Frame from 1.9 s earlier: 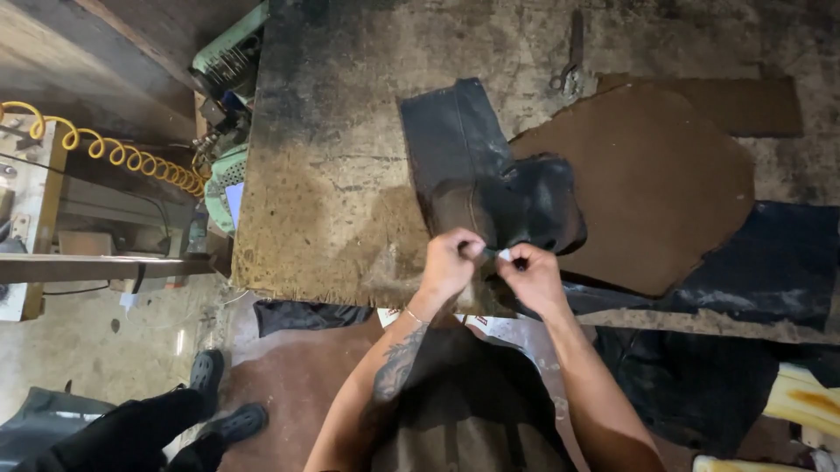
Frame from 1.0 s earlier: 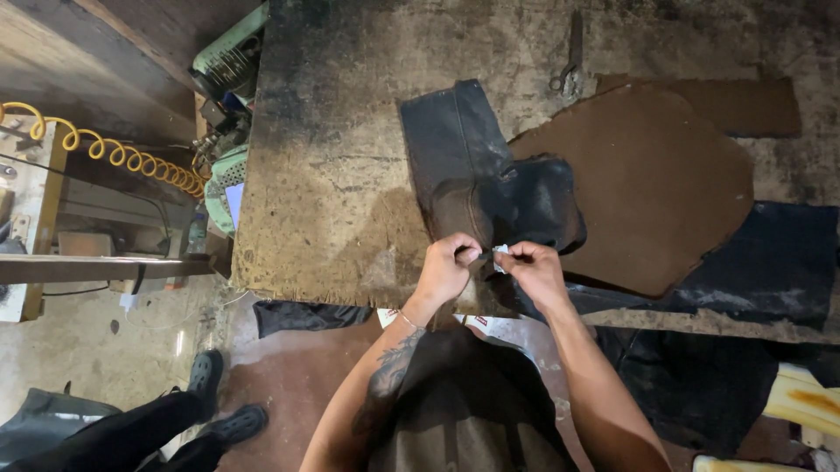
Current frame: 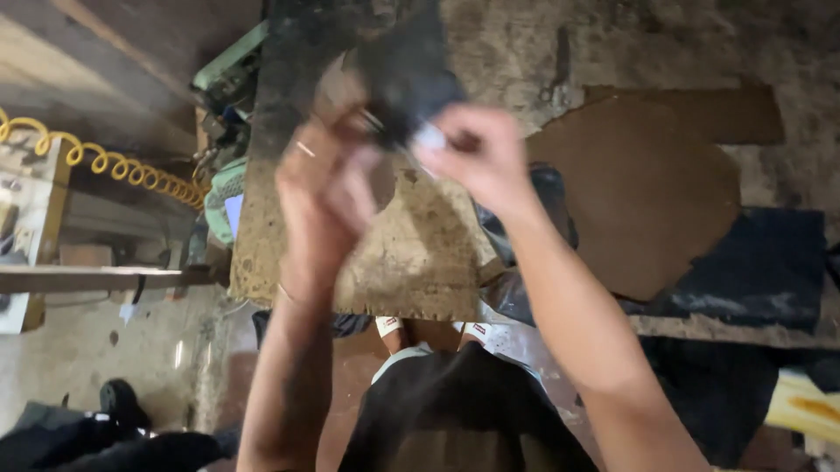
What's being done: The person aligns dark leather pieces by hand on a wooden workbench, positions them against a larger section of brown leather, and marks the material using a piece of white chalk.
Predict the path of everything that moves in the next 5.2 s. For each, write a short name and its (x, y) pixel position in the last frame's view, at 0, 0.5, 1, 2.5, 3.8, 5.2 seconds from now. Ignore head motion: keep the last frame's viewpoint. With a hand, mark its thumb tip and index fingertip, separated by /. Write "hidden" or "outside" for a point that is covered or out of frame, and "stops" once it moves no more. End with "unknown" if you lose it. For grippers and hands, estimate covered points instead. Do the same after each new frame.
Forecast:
dark stitched leather piece: (409, 98) (459, 233) (444, 224) (442, 227) (440, 229) (435, 230)
small white chalk piece: (429, 139) (498, 279) (484, 258) (475, 265) (474, 260) (464, 267)
left hand: (377, 145)/(372, 134) (476, 282)/(476, 282) (473, 271)/(473, 269) (457, 269)/(459, 264) (459, 267)/(459, 261) (427, 256)/(428, 255)
right hand: (411, 156)/(427, 144) (490, 278)/(496, 275) (477, 262)/(482, 258) (472, 269)/(475, 269) (474, 262)/(478, 266) (463, 268)/(469, 269)

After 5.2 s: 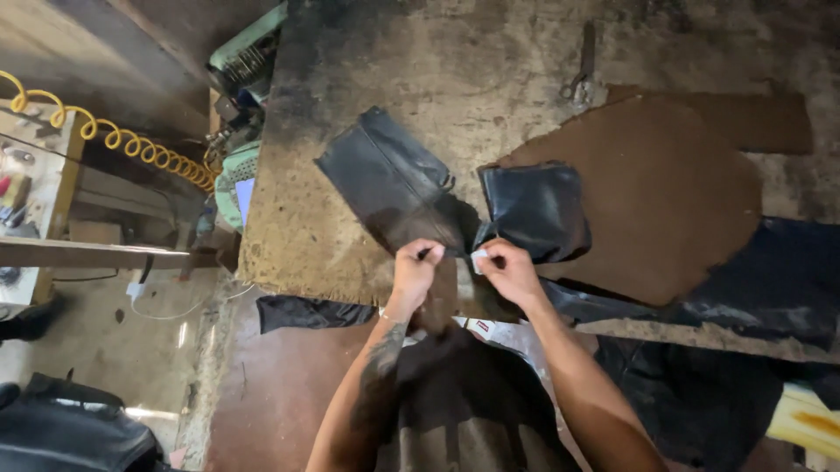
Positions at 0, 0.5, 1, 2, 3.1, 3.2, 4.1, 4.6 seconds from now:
small white chalk piece: (479, 260) (493, 261) (487, 253) (479, 251) (499, 247) (497, 258) (490, 258) (483, 258)
left hand: (442, 246)/(443, 245) (474, 252)/(473, 249) (472, 250)/(475, 246) (458, 250)/(460, 246) (472, 251)/(470, 245) (475, 250)/(474, 243) (475, 257)/(476, 253) (468, 256)/(470, 252)
right hand: (478, 260)/(484, 262) (489, 257)/(492, 262) (486, 249)/(489, 256) (477, 254)/(480, 261) (496, 242)/(496, 249) (495, 255)/(497, 261) (487, 258)/(489, 266) (482, 257)/(485, 264)

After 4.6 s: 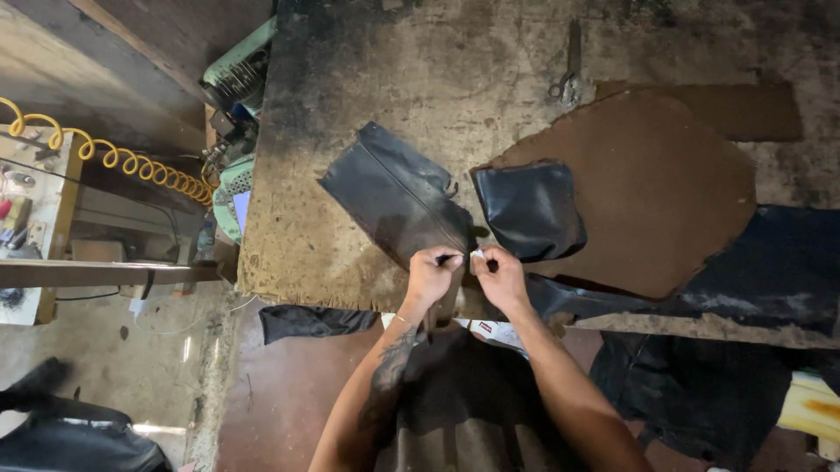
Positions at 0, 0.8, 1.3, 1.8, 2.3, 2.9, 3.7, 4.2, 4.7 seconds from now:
small white chalk piece: (476, 258) (477, 258) (505, 244) (498, 251) (496, 254) (489, 255) (485, 264) (507, 248) (506, 256)
left hand: (462, 256)/(463, 253) (476, 257)/(473, 252) (468, 255)/(461, 240) (480, 252)/(481, 243) (475, 253)/(476, 248) (474, 256)/(475, 249) (460, 250)/(459, 243) (483, 251)/(481, 246) (487, 256)/(489, 250)
right hand: (475, 257)/(479, 264) (473, 262)/(480, 263) (498, 245)/(498, 249) (492, 246)/(493, 252) (493, 253)/(493, 260) (485, 259)/(489, 265) (480, 266)/(484, 270) (504, 248)/(512, 257) (503, 256)/(503, 263)

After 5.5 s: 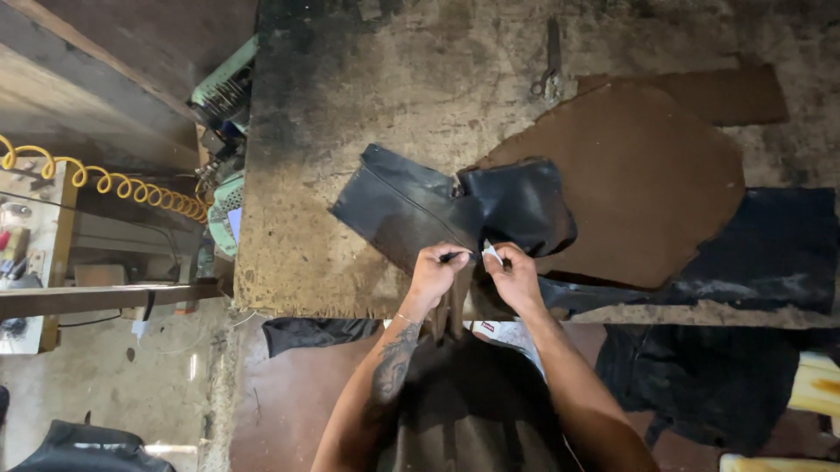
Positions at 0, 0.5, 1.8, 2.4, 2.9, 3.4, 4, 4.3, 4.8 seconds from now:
small white chalk piece: (491, 252) (505, 252) (506, 252) (504, 254) (508, 255) (507, 250) stops
left hand: (469, 254)/(471, 250) (476, 249)/(478, 244) (477, 249)/(481, 243) (462, 245)/(464, 240) (493, 242)/(491, 237) (492, 251)/(491, 246) (481, 252)/(479, 247) (468, 245)/(467, 241) (486, 254)/(485, 250)
right hand: (488, 257)/(491, 265) (502, 256)/(506, 263) (501, 254)/(506, 260) (498, 257)/(502, 263) (502, 251)/(510, 263) (504, 249)/(504, 257) (494, 254)/(495, 262) (496, 257)/(500, 265) (500, 253)/(505, 261)

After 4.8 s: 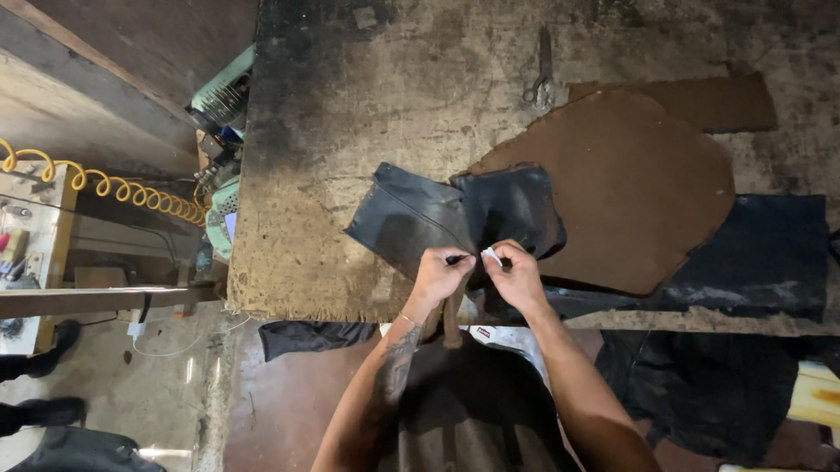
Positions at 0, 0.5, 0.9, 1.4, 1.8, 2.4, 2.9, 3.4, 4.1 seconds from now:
dark stitched leather piece: (457, 222) (460, 222) (459, 221) (461, 222) (459, 222) (459, 221) (461, 222) (464, 222) (474, 231)
small white chalk piece: (490, 256) (497, 256) (490, 256) (493, 257) (488, 260) (482, 261) (487, 253) (483, 267) (541, 264)
left hand: (474, 258)/(473, 255) (466, 255)/(463, 251) (478, 257)/(478, 251) (475, 259)/(476, 255) (473, 256)/(473, 252) (462, 248)/(459, 245) (464, 249)/(460, 246) (443, 242)/(439, 240) (427, 265)/(408, 255)
right hand: (487, 257)/(492, 265) (494, 257)/(497, 266) (485, 254)/(487, 261) (490, 258)/(490, 268) (485, 262)/(487, 269) (477, 264)/(481, 271) (483, 255)/(485, 264) (479, 268)/(485, 272) (540, 262)/(542, 268)

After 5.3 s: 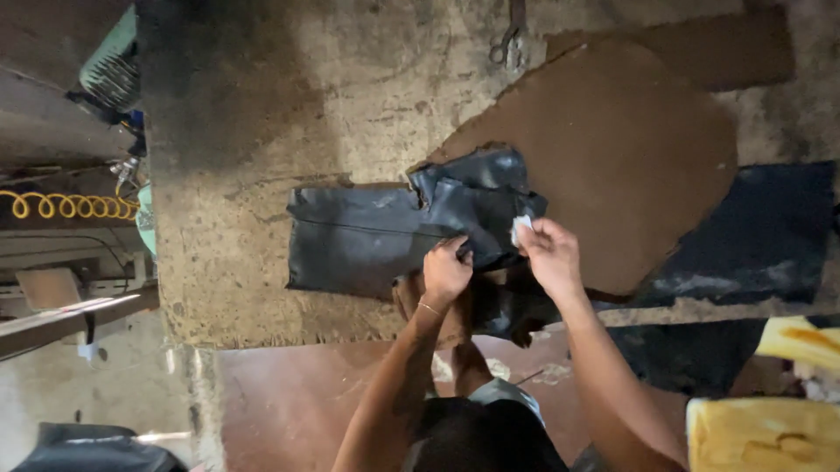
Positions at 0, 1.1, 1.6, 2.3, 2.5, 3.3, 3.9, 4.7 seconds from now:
small white chalk piece: (521, 227) (471, 243) (469, 245) (461, 242) (456, 241) (456, 243) (448, 245) (447, 250)
left hand: (469, 253)/(467, 239) (454, 251)/(456, 247) (441, 251)/(443, 245) (426, 252)/(428, 246) (428, 251)/(430, 246) (437, 248)/(437, 245) (431, 249)/(431, 247) (408, 244)/(410, 246)
right hand: (522, 230)/(523, 228) (466, 242)/(470, 249) (468, 243)/(471, 248) (460, 243)/(464, 244) (457, 241)/(462, 242) (452, 240)/(454, 243) (448, 244)/(449, 250) (444, 250)/(449, 253)

